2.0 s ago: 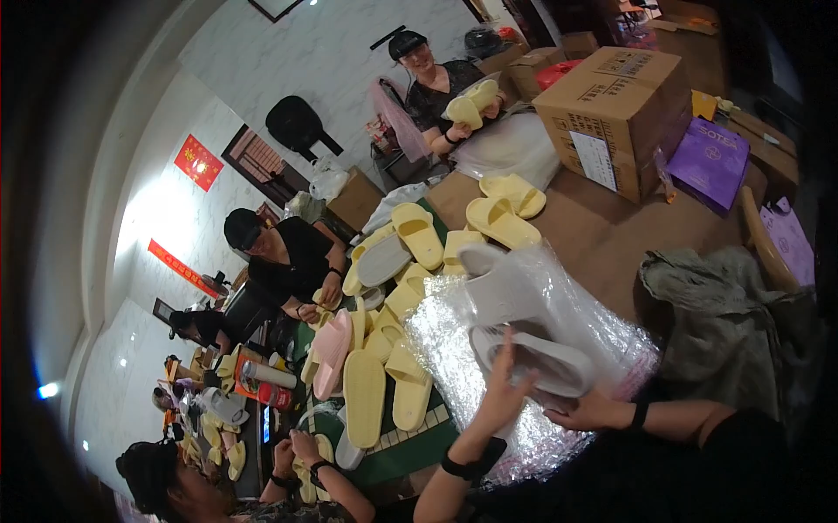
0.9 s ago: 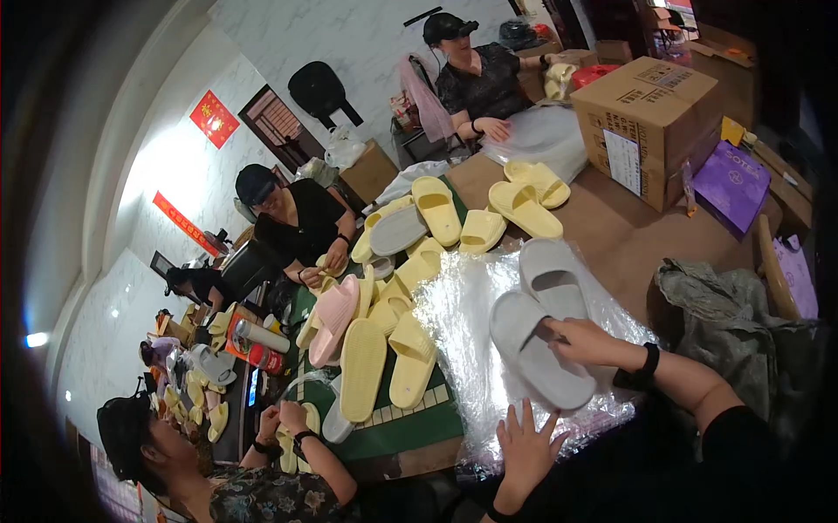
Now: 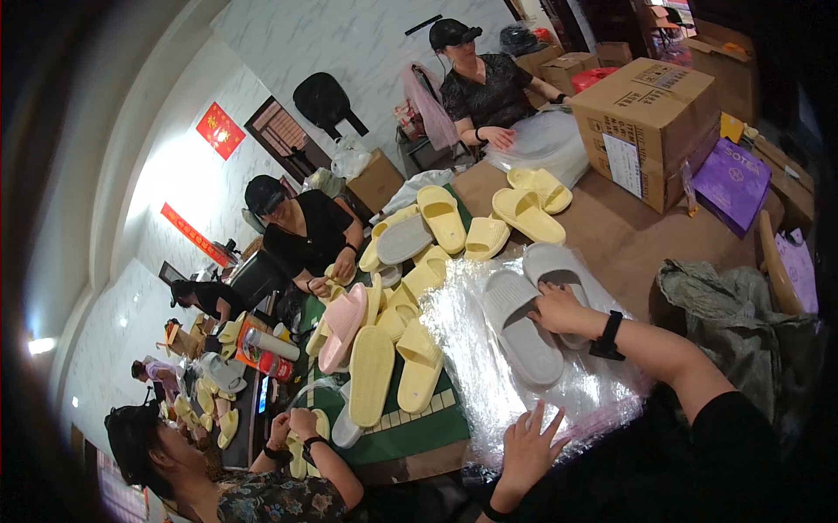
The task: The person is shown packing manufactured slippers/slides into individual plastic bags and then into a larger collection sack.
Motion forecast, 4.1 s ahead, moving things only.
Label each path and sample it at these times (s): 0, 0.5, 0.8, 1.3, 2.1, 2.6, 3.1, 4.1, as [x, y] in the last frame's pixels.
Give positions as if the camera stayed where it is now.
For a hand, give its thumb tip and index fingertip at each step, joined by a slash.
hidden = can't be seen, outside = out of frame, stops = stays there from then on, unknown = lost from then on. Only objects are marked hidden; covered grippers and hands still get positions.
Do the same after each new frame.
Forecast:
pair of grey slippers: [543, 311] [553, 390] [570, 428] [599, 460] [611, 381] [560, 322] [556, 330] [530, 319]
clear plastic bag: [524, 363] [524, 363] [524, 363] [534, 341] [535, 342] [545, 336] [546, 345] [535, 349]
left hand: [568, 438]/[565, 408] [543, 447]/[533, 421] [536, 441]/[527, 412] [504, 407]/[502, 401] [542, 409]/[541, 385] [596, 429]/[615, 407] [570, 416]/[553, 392] [534, 418]/[528, 399]
right hand: [529, 317]/[542, 308] [588, 412]/[557, 395] [596, 435]/[562, 429] [614, 457]/[578, 461] [614, 406]/[614, 391] [559, 345]/[564, 335] [578, 400]/[575, 360] [571, 392]/[569, 354]

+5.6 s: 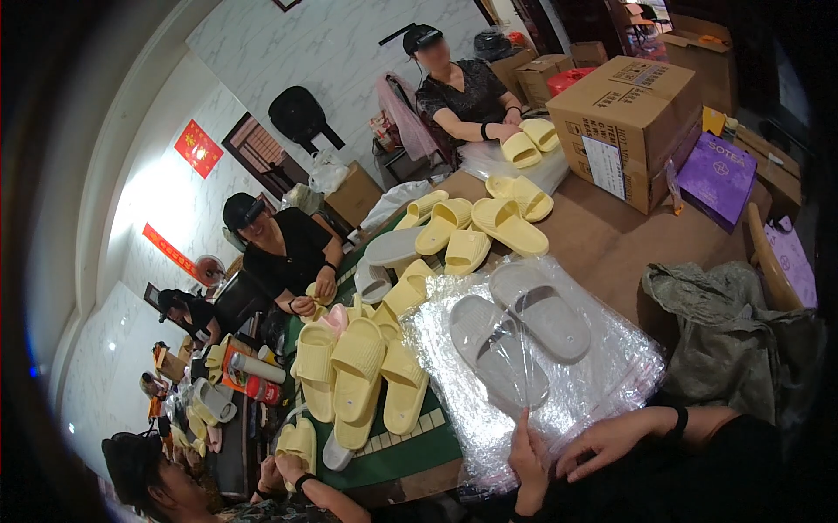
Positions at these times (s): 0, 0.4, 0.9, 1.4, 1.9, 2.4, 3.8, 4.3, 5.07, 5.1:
pair of grey slippers: [519, 329] [531, 358] [537, 345] [584, 242] [606, 243] stops
pair of yellow slippers: [337, 367] [337, 367] [337, 367] [337, 367] [337, 367] [337, 367] [334, 381] [369, 356] [558, 355] [563, 354]
clear plastic bag: [526, 360] [532, 371] [545, 361] [592, 255] [609, 253] [604, 249] stops
left hand: [534, 429]/[522, 413] [547, 446]/[539, 428] [569, 442]/[550, 425] [560, 427]/[544, 408] [560, 428]/[543, 408] [562, 427]/[544, 407] [363, 385]/[328, 392] [383, 354]/[355, 354] [553, 419]/[547, 383] [565, 431]/[558, 390]
right hand: [576, 479]/[561, 478] [568, 447]/[549, 462] [562, 398]/[558, 413] [620, 274]/[610, 286] [664, 255]/[631, 264] [607, 288]/[613, 262] [543, 413]/[538, 400] stops

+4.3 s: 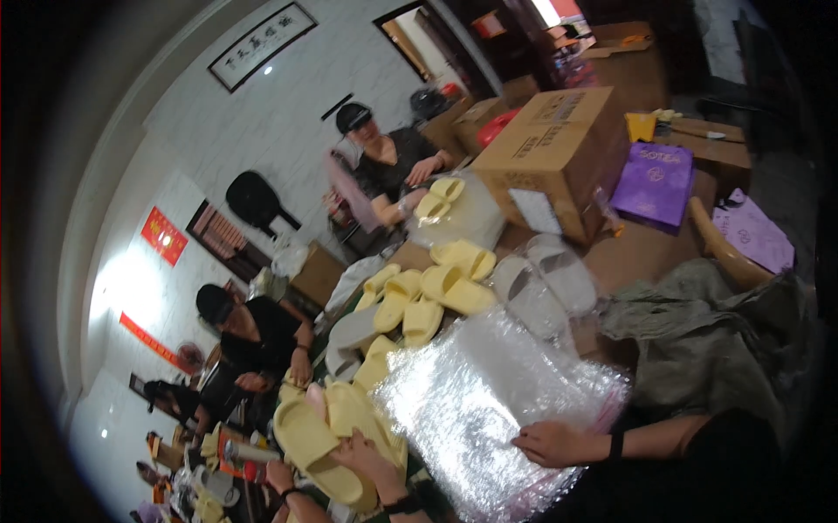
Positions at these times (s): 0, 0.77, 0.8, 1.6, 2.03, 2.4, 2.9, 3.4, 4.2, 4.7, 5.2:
pair of yellow slippers: [335, 438] [486, 415] [490, 413] [493, 402] [497, 412] [488, 396] [489, 407] [501, 393] [528, 474] [559, 509] [566, 512]
left hand: [356, 432]/[332, 435] [521, 461]/[509, 430] [535, 469]/[522, 435] [554, 467]/[531, 454] [554, 468]/[534, 457] [554, 475]/[533, 457] [551, 480]/[535, 460] [555, 480]/[532, 458] [541, 479]/[527, 457] [527, 482]/[514, 457] [517, 485]/[512, 470]
right hand: [524, 453]/[517, 443] [524, 456]/[515, 441] [524, 454]/[515, 439] [529, 420]/[529, 408] [530, 453]/[508, 443] [532, 431]/[518, 410] [522, 445]/[515, 416] [492, 408]/[498, 385] [567, 463]/[535, 465] [607, 484]/[571, 501] unknown

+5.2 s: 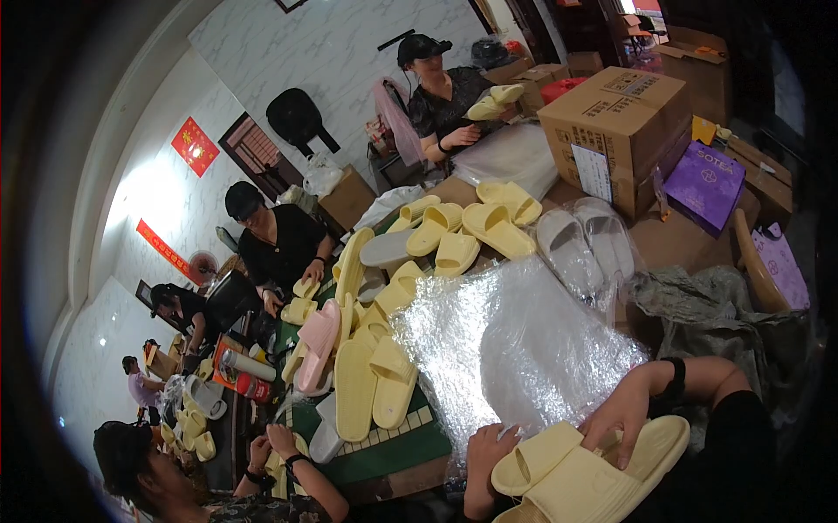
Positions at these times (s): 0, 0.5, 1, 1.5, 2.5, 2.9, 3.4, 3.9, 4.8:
pair of yellow slippers: [587, 475] [592, 480] [560, 443] [558, 461] [555, 377] [543, 341] [538, 344] [521, 338] [521, 338]
clear plastic bag: [513, 353] [512, 352] [484, 338] [488, 342] [503, 350] [524, 350] [530, 361] [523, 359] [517, 361]
left hand: [518, 444]/[518, 427] [476, 423]/[472, 416] [498, 428]/[471, 415] [484, 424]/[473, 404] [532, 427]/[534, 398] [563, 441]/[577, 414] [548, 432]/[536, 412] [536, 433]/[535, 409] [535, 440]/[534, 427]

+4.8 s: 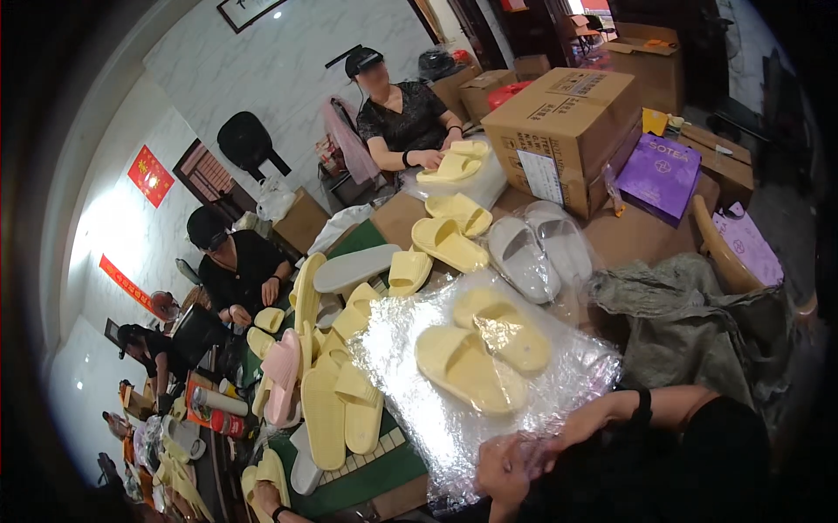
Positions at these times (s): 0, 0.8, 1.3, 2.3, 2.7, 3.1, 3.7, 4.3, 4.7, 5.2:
pair of yellow slippers: [486, 349] [513, 247] [535, 225] stops
pair of yellow slippers: [266, 484] [266, 484] [266, 484] [266, 484] [335, 371] [335, 369] [329, 364] [434, 321] [466, 350] [481, 354]
clear plastic bag: [487, 366] [519, 275] [542, 236] stops
left hand: [514, 443]/[511, 431] [524, 437]/[519, 413] [523, 436]/[518, 415] [385, 416]/[354, 396] [377, 402]/[347, 391] [368, 390]/[341, 380] [326, 400]/[297, 394] [413, 423]/[349, 393] [468, 419]/[427, 414] [470, 418]/[458, 408]
right hand: [542, 457]/[526, 467] [503, 351]/[481, 328] [526, 293]/[514, 282] [509, 407]/[498, 385] [511, 408]/[498, 387] unknown

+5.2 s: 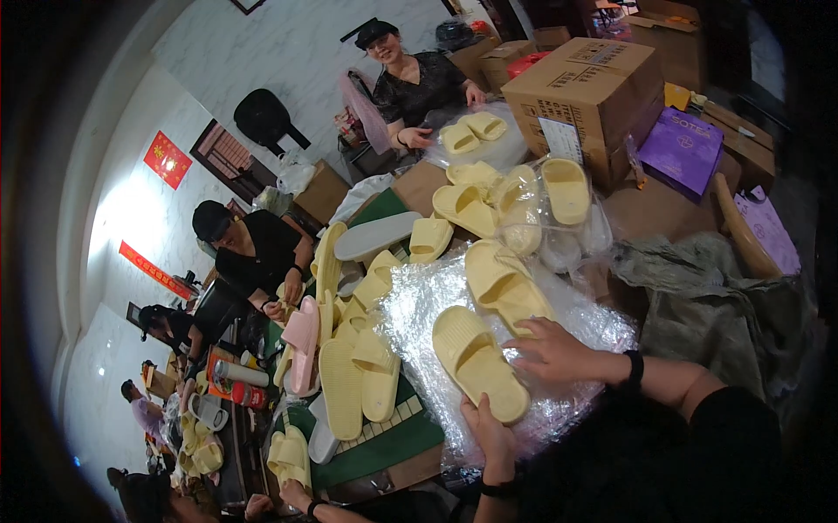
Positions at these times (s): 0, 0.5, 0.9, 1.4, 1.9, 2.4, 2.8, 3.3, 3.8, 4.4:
pair of yellow slippers: [494, 329] [498, 325] [493, 316] [463, 358] [533, 465] [575, 445] [564, 392] [553, 406] [550, 381] [525, 374]
clear plastic bag: [504, 353] [504, 353] [504, 353] [504, 353] [459, 342] [498, 335] [473, 336] [475, 343] [479, 346] [486, 359]
left hand: [484, 395]/[472, 385] [538, 419]/[527, 398] [542, 417]/[532, 395] [535, 418]/[525, 398] [497, 405]/[483, 387] [472, 410]/[462, 391] [472, 410]/[451, 390] [482, 410]/[472, 381] [490, 410]/[475, 379] [551, 409]/[546, 374]
right hand: [519, 364]/[508, 344] [514, 377]/[490, 354] [483, 346]/[480, 317] [486, 388]/[465, 368] [579, 470]/[526, 469] [594, 460]/[559, 462] [572, 420]/[582, 406] [572, 422]/[550, 412] [570, 404]/[552, 390] [544, 410]/[526, 390]

